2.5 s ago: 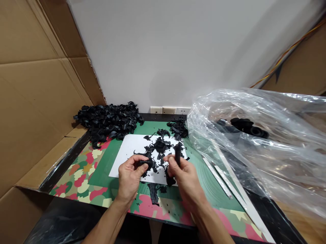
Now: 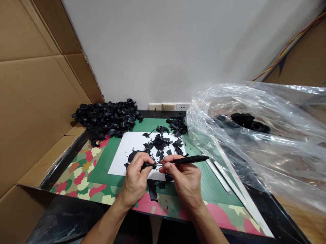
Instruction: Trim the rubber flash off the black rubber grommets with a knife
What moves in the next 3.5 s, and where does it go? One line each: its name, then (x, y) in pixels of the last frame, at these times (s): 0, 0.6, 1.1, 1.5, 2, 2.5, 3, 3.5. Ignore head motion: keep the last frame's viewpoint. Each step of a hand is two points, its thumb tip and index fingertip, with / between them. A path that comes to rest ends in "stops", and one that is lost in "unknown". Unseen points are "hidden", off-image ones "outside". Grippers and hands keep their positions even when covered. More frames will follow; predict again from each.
black-handled craft knife: (185, 160) (171, 162) (185, 160) (185, 161) (185, 162) (181, 159) (182, 161) (183, 163)
right hand: (164, 161)/(164, 160) (163, 161)/(160, 170) (168, 160)/(167, 161) (165, 162)/(165, 161) (164, 161)/(165, 162) (172, 160)/(168, 165) (167, 161)/(166, 160) (164, 162)/(163, 164)

